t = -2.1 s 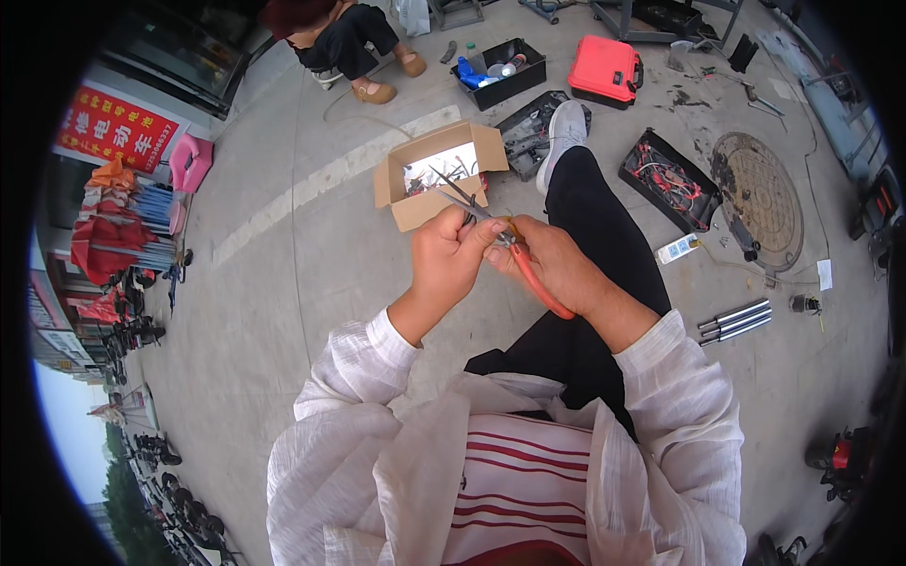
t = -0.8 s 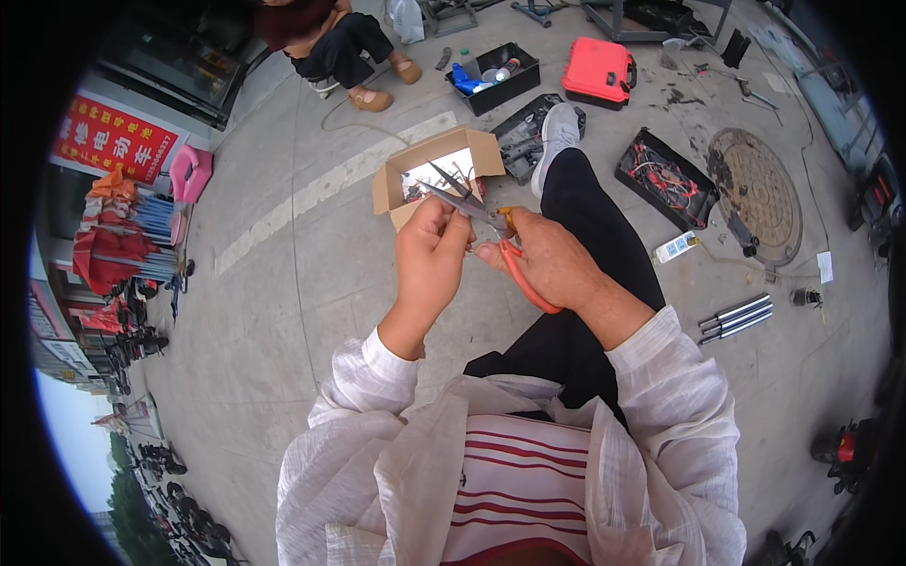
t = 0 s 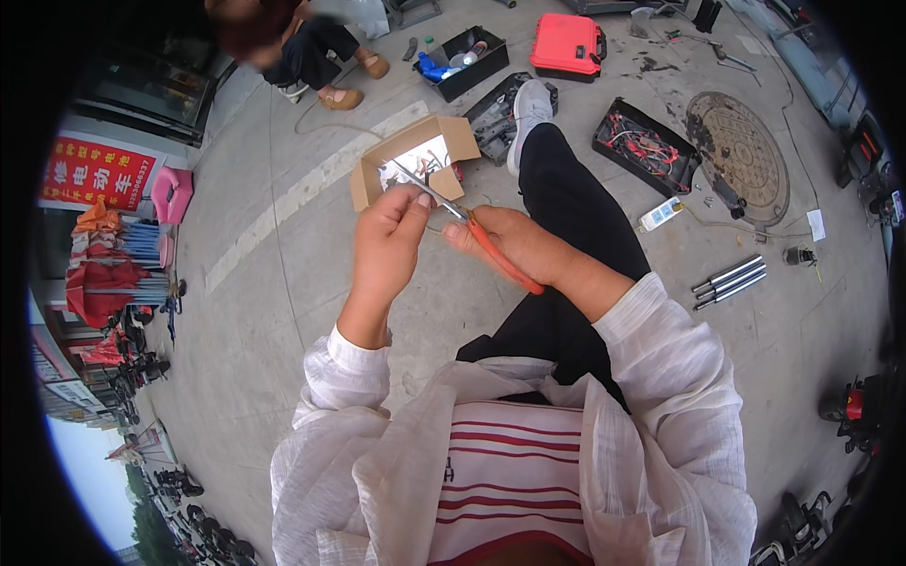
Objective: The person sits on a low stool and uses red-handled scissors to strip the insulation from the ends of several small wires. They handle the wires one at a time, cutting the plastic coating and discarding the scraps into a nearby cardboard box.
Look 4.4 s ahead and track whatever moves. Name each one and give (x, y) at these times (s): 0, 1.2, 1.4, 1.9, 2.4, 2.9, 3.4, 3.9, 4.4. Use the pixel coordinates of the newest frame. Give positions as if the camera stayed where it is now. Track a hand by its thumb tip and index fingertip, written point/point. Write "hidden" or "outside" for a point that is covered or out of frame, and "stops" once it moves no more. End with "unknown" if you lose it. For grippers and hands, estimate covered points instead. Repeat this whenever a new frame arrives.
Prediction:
scissors with red and yellow handles: (459, 212) (466, 192) (460, 191) (463, 190) (476, 183) (511, 196) (473, 237) (469, 231) (491, 187)
short dark insulated wire: (425, 192) (421, 198) (419, 199) (425, 201) (417, 189) (476, 220) (462, 257) (460, 256) (453, 222)
left hand: (425, 198)/(436, 204) (414, 188)/(420, 176) (419, 192)/(422, 180) (431, 200)/(426, 180) (430, 204)/(403, 164) (478, 244)/(478, 192) (455, 272)/(472, 223) (459, 270)/(463, 259) (454, 236)/(457, 228)
right hand: (445, 232)/(472, 241) (459, 226)/(490, 186) (453, 231)/(489, 183) (452, 229)/(496, 187) (462, 222)/(499, 186) (476, 208)/(467, 182) (491, 253)/(494, 236) (487, 243)/(485, 226) (462, 213)/(458, 211)

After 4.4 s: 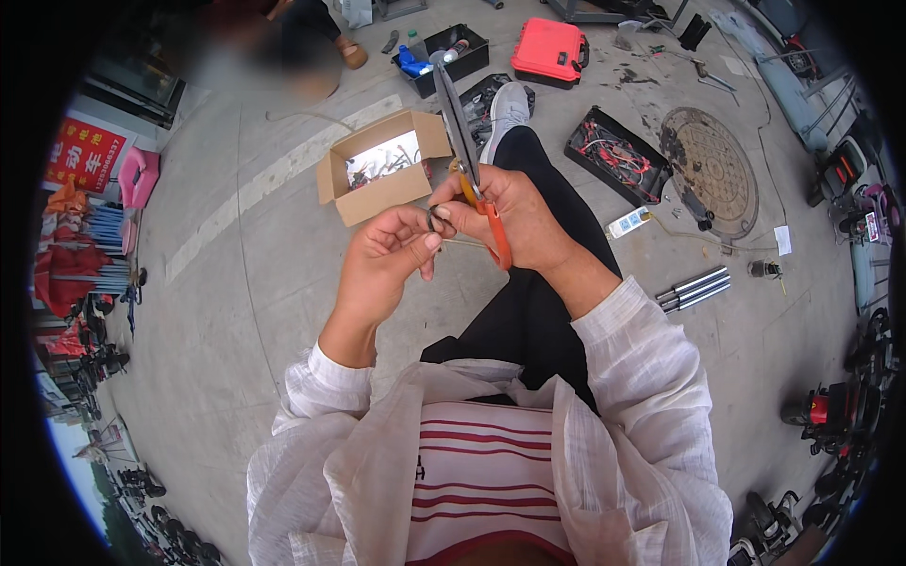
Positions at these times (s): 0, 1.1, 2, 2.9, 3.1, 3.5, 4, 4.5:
scissors with red and yellow handles: (474, 187) (434, 203) (434, 202) (439, 205) (437, 205) (436, 206) (436, 217) (433, 213)
short dark insulated wire: (432, 221) (380, 212) (386, 212) (388, 204) (387, 202) (386, 204) (402, 202) (396, 194)
left hand: (432, 235)/(435, 227) (398, 198)/(400, 188) (406, 193)/(397, 171) (402, 200)/(404, 183) (402, 199)/(404, 182) (402, 197)/(403, 180) (397, 204)/(401, 196) (399, 204)/(402, 201)
right hand: (442, 212)/(438, 210) (421, 250)/(467, 193) (423, 241)/(472, 202) (422, 254)/(475, 213) (421, 255)/(472, 216) (422, 252)/(472, 216) (416, 246)/(463, 255) (424, 234)/(460, 264)

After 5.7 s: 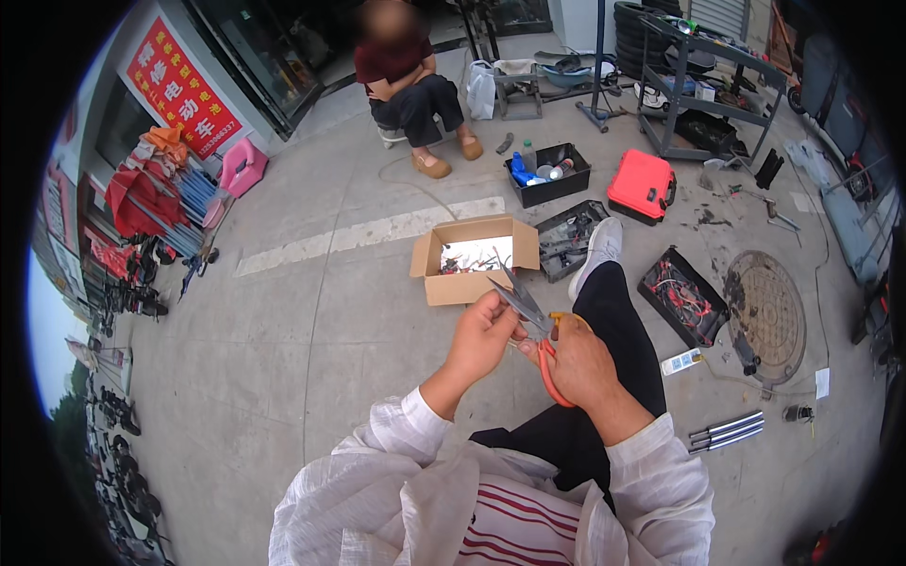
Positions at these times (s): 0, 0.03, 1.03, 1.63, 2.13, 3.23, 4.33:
scissors with red and yellow handles: (542, 325) (542, 325) (538, 320) (538, 319) (541, 318) (538, 324) (556, 309)
right hand: (524, 349)/(562, 336) (524, 351)/(563, 337) (516, 349)/(562, 334) (519, 351)/(563, 330) (519, 353)/(565, 332) (516, 357)/(563, 339) (533, 330)/(566, 335)

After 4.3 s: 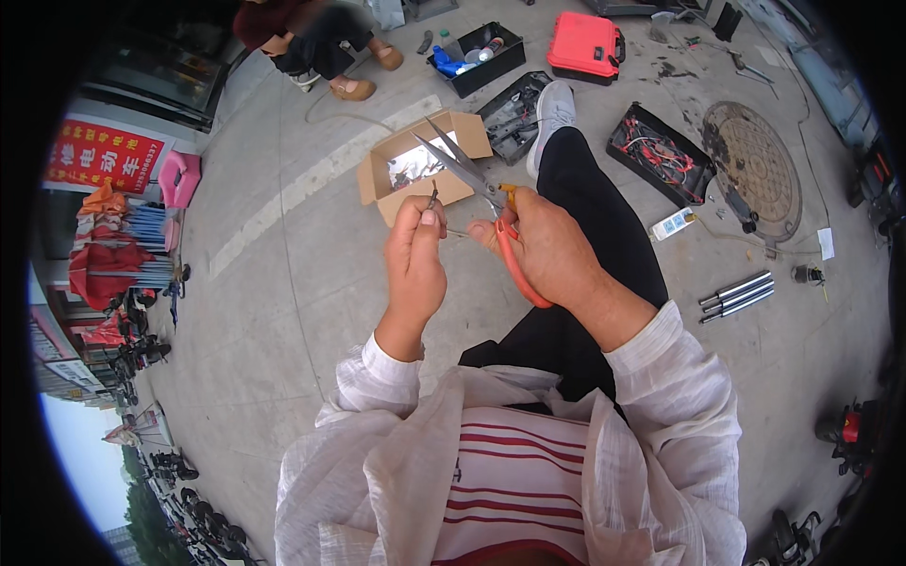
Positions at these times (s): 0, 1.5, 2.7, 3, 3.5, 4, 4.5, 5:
scissors with red and yellow handles: (494, 197) (508, 194) (497, 204) (507, 205) (521, 169) (497, 186) (478, 209) (473, 211)
short dark insulated wire: (432, 198) (486, 214) (472, 228) (466, 227) (472, 217) (441, 193) (425, 203) (420, 206)
left hand: (430, 211)/(442, 220) (485, 226)/(498, 241) (458, 229)/(474, 246) (451, 226)/(469, 241) (457, 218)/(468, 210) (431, 197)/(441, 187) (415, 215)/(427, 196) (416, 214)/(425, 198)
right hand: (470, 232)/(519, 224) (490, 226)/(491, 221) (487, 232)/(502, 225) (481, 230)/(490, 235) (495, 222)/(501, 235) (481, 229)/(518, 194) (473, 251)/(515, 194) (465, 255)/(506, 195)

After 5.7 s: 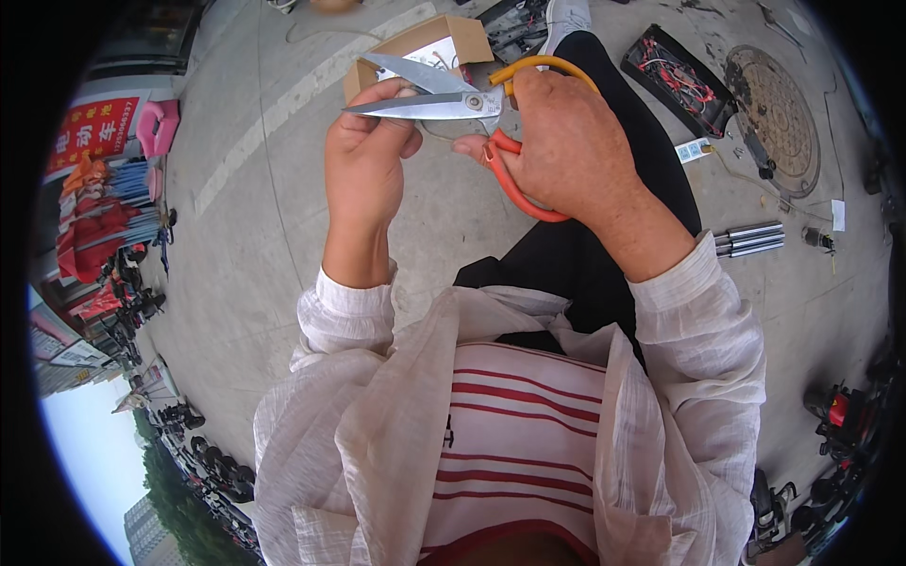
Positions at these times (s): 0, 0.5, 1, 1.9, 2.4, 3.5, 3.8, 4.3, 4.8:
scissors with red and yellow handles: (478, 103) (477, 105) (476, 107) (475, 107) (477, 107) (472, 112) (507, 75) (475, 106) (477, 111)
right hand: (465, 155)/(529, 101) (464, 164)/(528, 106) (458, 168)/(533, 113) (463, 171)/(537, 121) (461, 167)/(531, 105) (467, 166)/(532, 117) (467, 145)/(537, 107) (462, 170)/(529, 91) (460, 171)/(530, 100)

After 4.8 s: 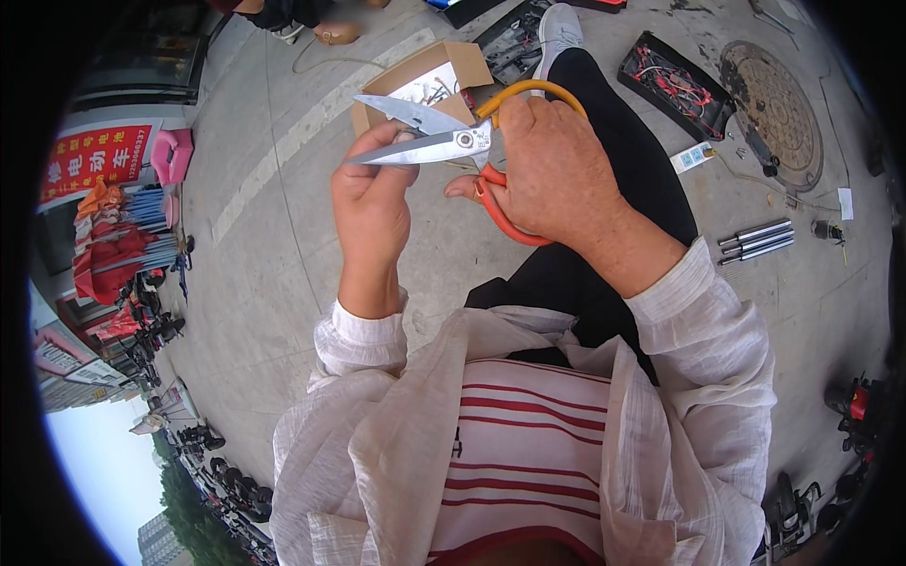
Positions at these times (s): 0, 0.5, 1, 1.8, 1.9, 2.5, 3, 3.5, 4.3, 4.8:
scissors with red and yellow handles: (467, 141) (465, 143) (467, 141) (481, 100) (483, 98) (524, 75) (502, 85) (495, 93) stops
short dark insulated wire: (408, 133) (409, 134) (411, 131) (441, 129) (445, 130) (448, 108) (475, 113) (477, 116) (476, 120) (479, 128)
left hand: (407, 147)/(408, 123) (403, 147)/(401, 124) (399, 145)/(403, 123) (425, 136)/(441, 124) (428, 139)/(447, 127) (449, 128)/(459, 125) (474, 134)/(478, 132) (476, 139)/(486, 140) (471, 140)/(489, 147) (472, 145)/(490, 163)
right hand: (456, 199)/(517, 127) (458, 195)/(521, 133) (457, 193)/(519, 136) (457, 146)/(467, 128) (460, 141)/(467, 127) (486, 107)/(501, 109) (478, 127)/(482, 126) (479, 125)/(487, 128) (476, 136)/(482, 134) (482, 150)/(491, 131)

